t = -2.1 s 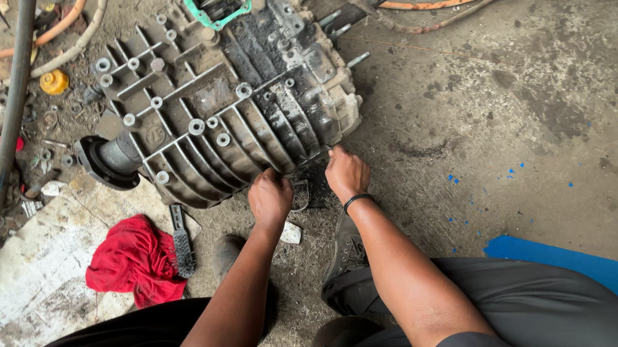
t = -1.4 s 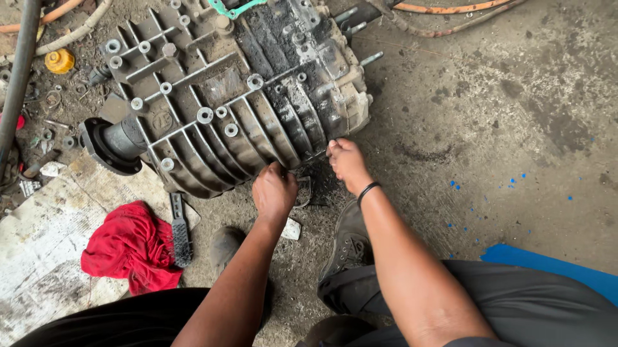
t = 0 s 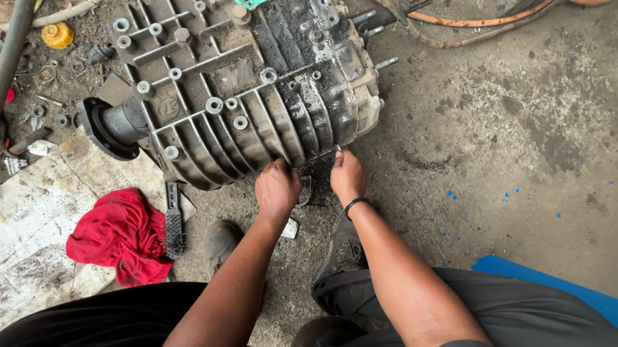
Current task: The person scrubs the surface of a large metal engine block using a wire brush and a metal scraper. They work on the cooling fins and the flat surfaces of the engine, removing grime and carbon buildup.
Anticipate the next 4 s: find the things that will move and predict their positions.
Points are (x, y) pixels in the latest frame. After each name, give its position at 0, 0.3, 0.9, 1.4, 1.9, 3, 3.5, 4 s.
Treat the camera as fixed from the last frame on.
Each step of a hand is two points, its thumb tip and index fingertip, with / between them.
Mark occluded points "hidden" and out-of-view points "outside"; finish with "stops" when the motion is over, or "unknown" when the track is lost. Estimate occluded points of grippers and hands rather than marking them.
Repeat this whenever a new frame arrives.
thin flat metal scraper blade: (339, 149) (336, 151) (329, 153) (321, 154) hidden (307, 152) hidden hidden
right hand: (337, 153)/(336, 158) (318, 166)/(321, 172) (330, 155)/(331, 158) (321, 156)/(318, 164) (320, 160)/(321, 164) (308, 161)/(308, 161) (310, 168)/(310, 168) (316, 167)/(313, 166)

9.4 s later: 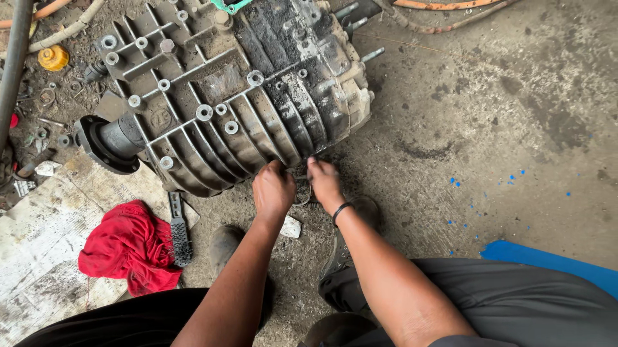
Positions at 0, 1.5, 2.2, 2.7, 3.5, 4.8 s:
thin flat metal scraper blade: hidden hidden (313, 158) (309, 157) hidden (320, 118)
left hand: (287, 174)/(281, 170) (286, 176)/(283, 174) (313, 167)/(312, 166) (311, 161)/(316, 164) (304, 146)/(310, 155) (286, 146)/(264, 113)
right hand: (314, 158)/(311, 174) (313, 160)/(315, 174) (316, 162)/(313, 172) (314, 163)/(315, 172) (324, 145)/(313, 145) (307, 115)/(310, 123)

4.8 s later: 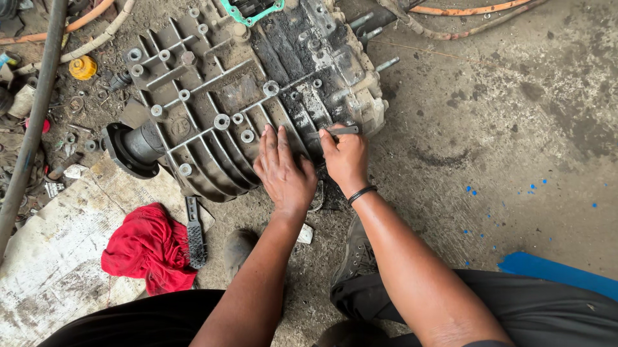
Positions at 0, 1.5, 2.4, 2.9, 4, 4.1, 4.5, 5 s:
thin flat metal scraper blade: (335, 132) (337, 142) (333, 147) (337, 147) (340, 143) (336, 148) stops
right hand: (322, 129)/(325, 137) (329, 136)/(324, 142) (329, 141)/(325, 146) (322, 140)/(324, 145) (324, 138)/(324, 143) (318, 140)/(320, 145) (322, 138)/(326, 142) (327, 138)/(328, 142)

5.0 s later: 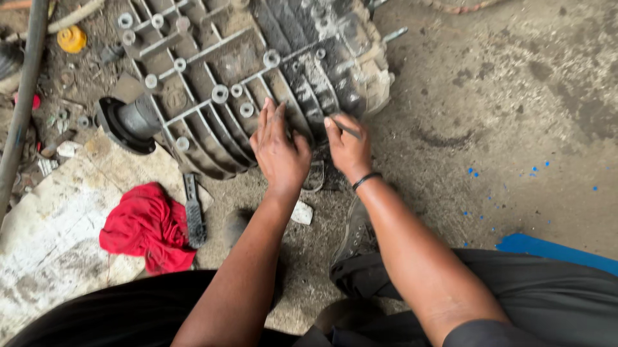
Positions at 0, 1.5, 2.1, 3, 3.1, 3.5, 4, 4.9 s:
thin flat metal scraper blade: (343, 128) (337, 135) (320, 115) (304, 91) (304, 93) (340, 110) (313, 120) (330, 122)
right hand: (329, 116)/(330, 120) (328, 126)/(321, 132) (324, 112)/(319, 117) (296, 103)/(304, 110) (299, 106)/(307, 113) (319, 116)/(324, 127) (304, 120)/(307, 121) (314, 117)/(317, 123)

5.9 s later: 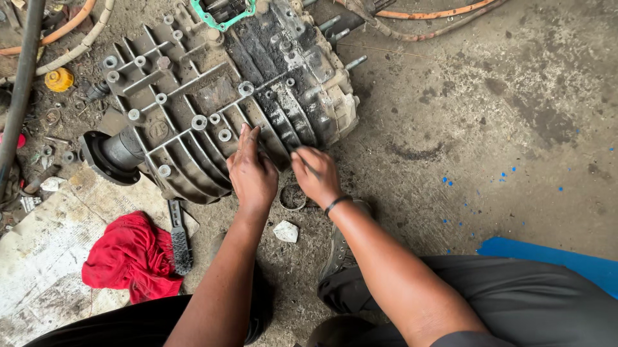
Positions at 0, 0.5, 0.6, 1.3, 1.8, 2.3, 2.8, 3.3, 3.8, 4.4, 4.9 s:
thin flat metal scraper blade: (308, 167) (302, 164) (301, 164) (292, 160) (303, 178) (304, 174) (306, 170) (311, 156) (313, 152) (302, 167) (307, 158)
right hand: (295, 156)/(298, 159) (289, 163)/(288, 163) (285, 161)/(287, 161) (287, 152)/(291, 156) (290, 165)/(294, 172) (302, 179)/(303, 181) (290, 153)/(293, 160) (294, 147)/(298, 158) (296, 138)/(301, 142) (287, 150)/(293, 157) (298, 145)/(300, 150)

